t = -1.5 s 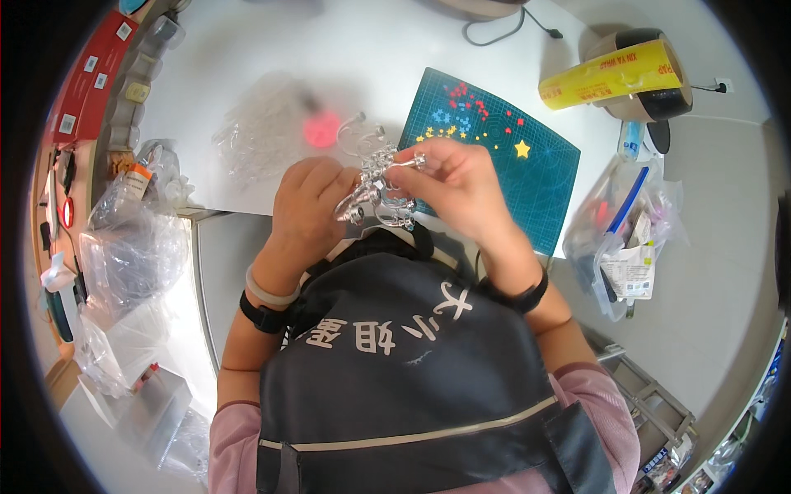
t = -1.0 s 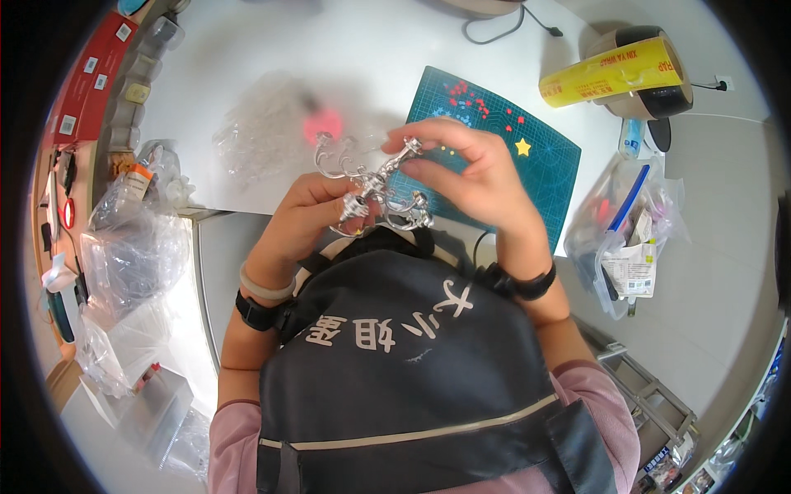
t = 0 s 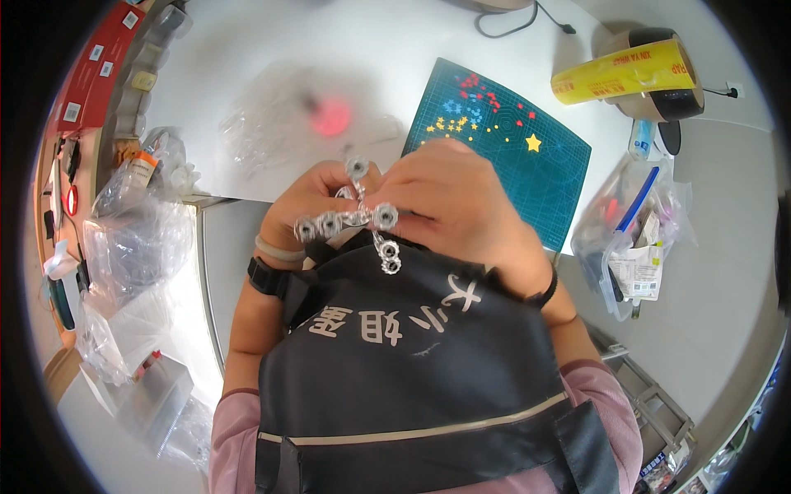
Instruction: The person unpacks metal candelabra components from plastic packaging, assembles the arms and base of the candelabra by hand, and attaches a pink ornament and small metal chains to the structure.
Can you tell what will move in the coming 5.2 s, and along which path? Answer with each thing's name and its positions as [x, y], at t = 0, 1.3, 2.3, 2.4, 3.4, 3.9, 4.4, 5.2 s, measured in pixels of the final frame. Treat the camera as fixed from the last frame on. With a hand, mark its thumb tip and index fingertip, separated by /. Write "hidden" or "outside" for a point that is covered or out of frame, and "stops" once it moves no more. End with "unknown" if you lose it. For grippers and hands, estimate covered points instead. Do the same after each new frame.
silver miniature candelabra: [360, 217] [364, 206] [349, 201] [337, 178] [301, 131] [298, 137] [326, 122] [351, 143]
small clear candle bag: hidden [370, 132] [370, 132] [370, 132] [375, 133] [376, 140] [380, 146] [411, 169]
left hand: [368, 208]/[372, 202] [352, 210]/[357, 201] [338, 210]/[342, 217] [330, 193]/[331, 199] [342, 134]/[327, 135] [346, 143]/[332, 137] [358, 134]/[340, 132] [343, 158]/[334, 158]
right hand: [388, 218]/[379, 201] [393, 199]/[379, 188] [366, 190]/[360, 174] [382, 128]/[379, 102] [416, 121]/[418, 103] [408, 139]/[408, 129] [406, 140]/[401, 135] [444, 159]/[446, 160]

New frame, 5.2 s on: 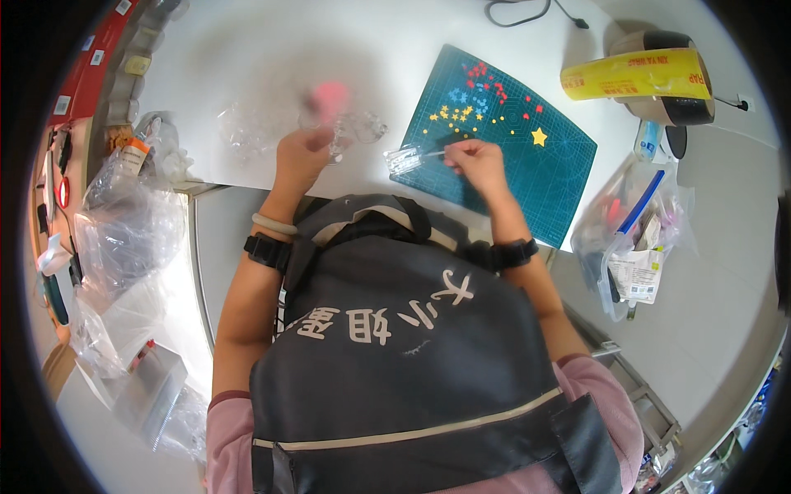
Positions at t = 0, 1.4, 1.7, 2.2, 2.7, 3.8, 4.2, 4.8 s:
silver miniature candelabra: [351, 130] [370, 207] [368, 217] [365, 219] [361, 232] stops
small clear candle bag: [413, 158] [396, 160] stops
thin white miniature candle: hidden [435, 129] [394, 170] [400, 189] [384, 211] [391, 209] [382, 208] [379, 214]
left hand: [342, 145]/[333, 145] [331, 188]/[352, 182] [333, 195]/[350, 186] [344, 200]/[352, 191] [357, 221]/[358, 206] stops
right hand: [447, 149]/[449, 150] [412, 155]/[403, 139] [380, 182]/[379, 167] [385, 199]/[382, 186] [397, 216]/[398, 205] [390, 221]/[389, 198] [392, 216]/[390, 199] [392, 226]/[386, 200]

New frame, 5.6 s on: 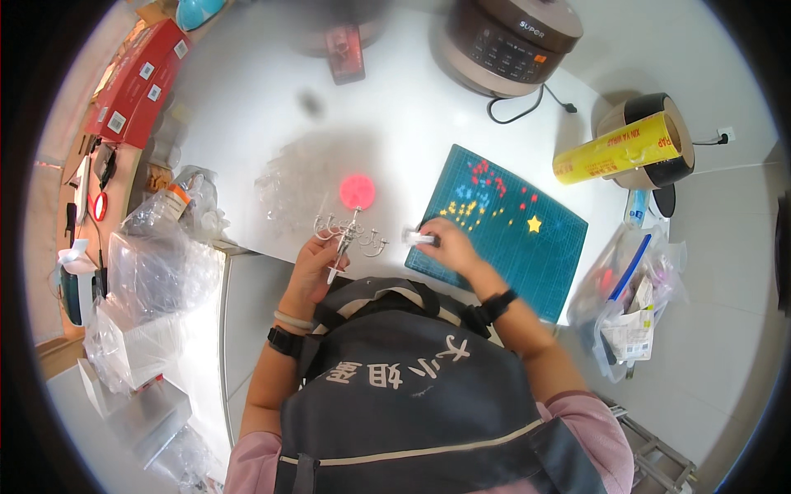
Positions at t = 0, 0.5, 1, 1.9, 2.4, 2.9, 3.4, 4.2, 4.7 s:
silver miniature candelabra: [347, 235] [354, 230] [356, 239] [376, 224] [370, 229] [372, 229] [374, 242] [357, 244] [328, 257]
small clear candle bag: [419, 238] [446, 224] [439, 232] [445, 223] [450, 231] [461, 231] [444, 256] [432, 261] [432, 261]
thin white miniature candle: [334, 270] [338, 268] [341, 276] hidden hidden hidden hidden [344, 204] [313, 221]
thin white miniature candle: hidden hidden hidden hidden hidden hidden hidden [473, 174] [378, 64]
left hand: [336, 241]/[342, 232] [341, 241]/[345, 228] [345, 247]/[346, 235] [354, 222]/[368, 212] [349, 214]/[361, 219] [349, 215]/[360, 222] [355, 228]/[362, 231] [342, 227]/[349, 234] [312, 243]/[320, 248]
right hand: [424, 248]/[423, 234] [434, 232]/[441, 222] [445, 224]/[446, 220] [455, 216]/[455, 212] [462, 225]/[462, 220] [478, 226]/[477, 220] [470, 242]/[465, 243] [472, 178]/[472, 183] [382, 60]/[369, 59]

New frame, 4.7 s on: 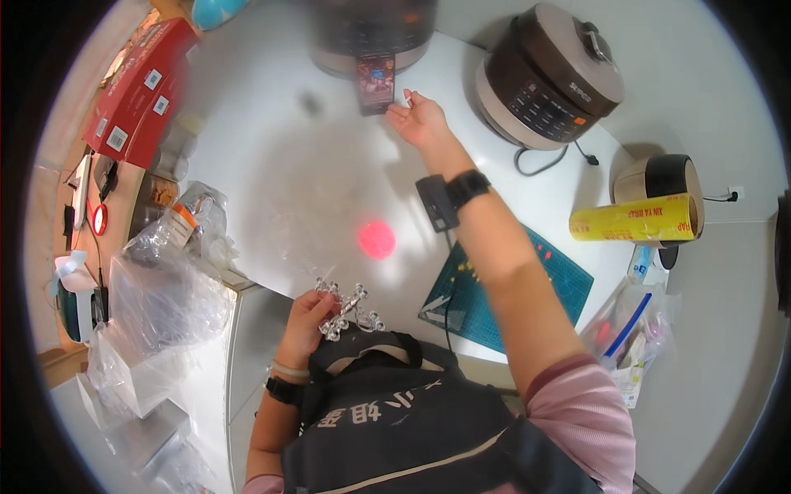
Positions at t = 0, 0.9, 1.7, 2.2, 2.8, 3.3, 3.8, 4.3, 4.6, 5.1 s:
silver miniature candelabra: [345, 310] [351, 310] [409, 341] [411, 344] [412, 351] [410, 356] [411, 362] [411, 354] [410, 354] [413, 360]
thin white miniature candle: [330, 272] [334, 258] [371, 277] [405, 293] hidden hidden [430, 318] stops
thin white miniature candle: [408, 99] [420, 210] [453, 329] [448, 323] [441, 332] [437, 337] [436, 341] [438, 338] [438, 340] [441, 346]
left hand: [329, 295]/[336, 300] [332, 297]/[335, 294] [394, 320]/[394, 315] [391, 317]/[395, 313] [397, 328]/[401, 319] [404, 345]/[402, 342] [408, 350]/[408, 347] [403, 342]/[404, 340] [402, 343]/[404, 341] [407, 350]/[408, 347]
right hand: [413, 95]/[399, 91] [435, 197]/[430, 192] [448, 339]/[445, 326] [448, 330]/[445, 316] [451, 338]/[446, 327] [444, 350]/[451, 347] [439, 353]/[448, 350] [439, 357]/[438, 340] [450, 354]/[452, 345] [445, 355]/[455, 350]

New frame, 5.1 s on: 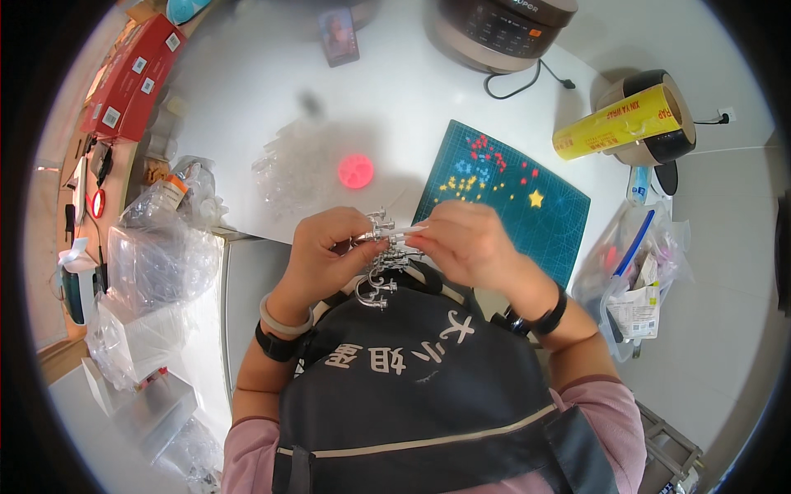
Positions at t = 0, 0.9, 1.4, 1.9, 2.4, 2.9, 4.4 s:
silver miniature candelabra: [383, 256] [382, 257] [384, 259] [368, 270] [377, 286] [378, 272] [383, 296]
thin white miniature candle: [394, 201] hidden hidden [360, 219] [371, 239] [366, 222] [382, 258]
thin white miniature candle: [408, 230] [405, 228] [407, 228] [377, 225] [387, 247] [382, 231] [403, 265]
thin white miniature candle: hidden hidden hidden hidden [400, 187] [416, 244] [427, 284]
left hand: [376, 246]/[376, 240] [377, 241]/[377, 238] [376, 243]/[375, 241] [351, 237]/[356, 241] [368, 272]/[375, 267] [373, 260]/[377, 252] [397, 298]/[398, 287]
right hand: [415, 243]/[422, 232] [417, 242]/[419, 221] [420, 243]/[423, 229] [406, 211]/[405, 202] [408, 193]/[413, 192] [435, 246]/[426, 238] [440, 289]/[448, 283]

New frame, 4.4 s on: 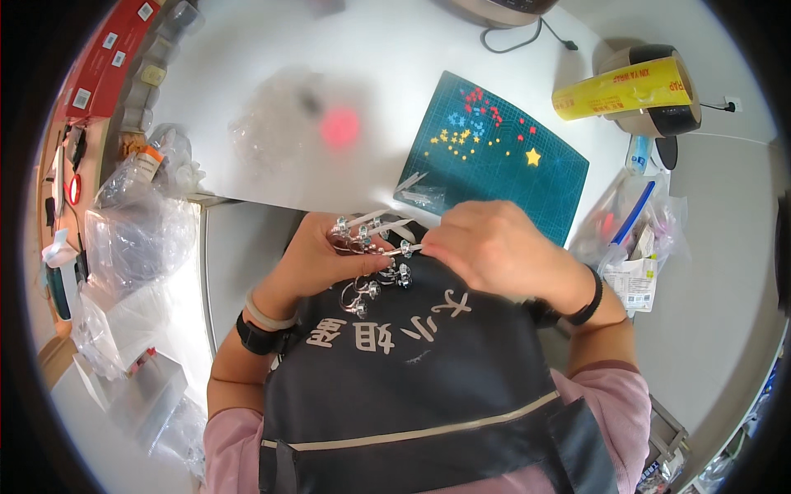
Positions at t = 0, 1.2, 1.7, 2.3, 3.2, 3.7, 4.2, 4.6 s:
silver miniature candelabra: [370, 261] [363, 249] [375, 250] [364, 219] [358, 215] [355, 211] [355, 211] [364, 209]
thin white miniature candle: [367, 219] [346, 198] [358, 201] hidden hidden hidden [352, 146] [381, 154]
thin white miniature candle: [391, 226] [367, 203] [380, 202] [383, 165] [376, 159] [375, 157] [376, 155] [403, 163]
thin white miniature candle: [418, 247] [408, 214] [418, 211] [420, 179] [416, 177] [415, 170] [420, 172] [436, 183]
thin white miniature candle: [412, 180] [412, 180] [436, 167] [471, 150] [422, 216] [409, 224] [412, 225] [418, 219]
left hand: [384, 263]/[385, 250] [372, 246]/[375, 237] [359, 295]/[372, 230] [355, 249]/[354, 197] [346, 239]/[338, 178] [343, 237]/[336, 174] [345, 238]/[336, 170] [360, 244]/[351, 173]
right hand: [432, 253]/[441, 246] [435, 161]/[437, 152] [412, 187]/[413, 180] [476, 148]/[475, 142] [425, 227]/[420, 219] [424, 230]/[423, 223] [425, 232]/[410, 224] [400, 236]/[392, 219]

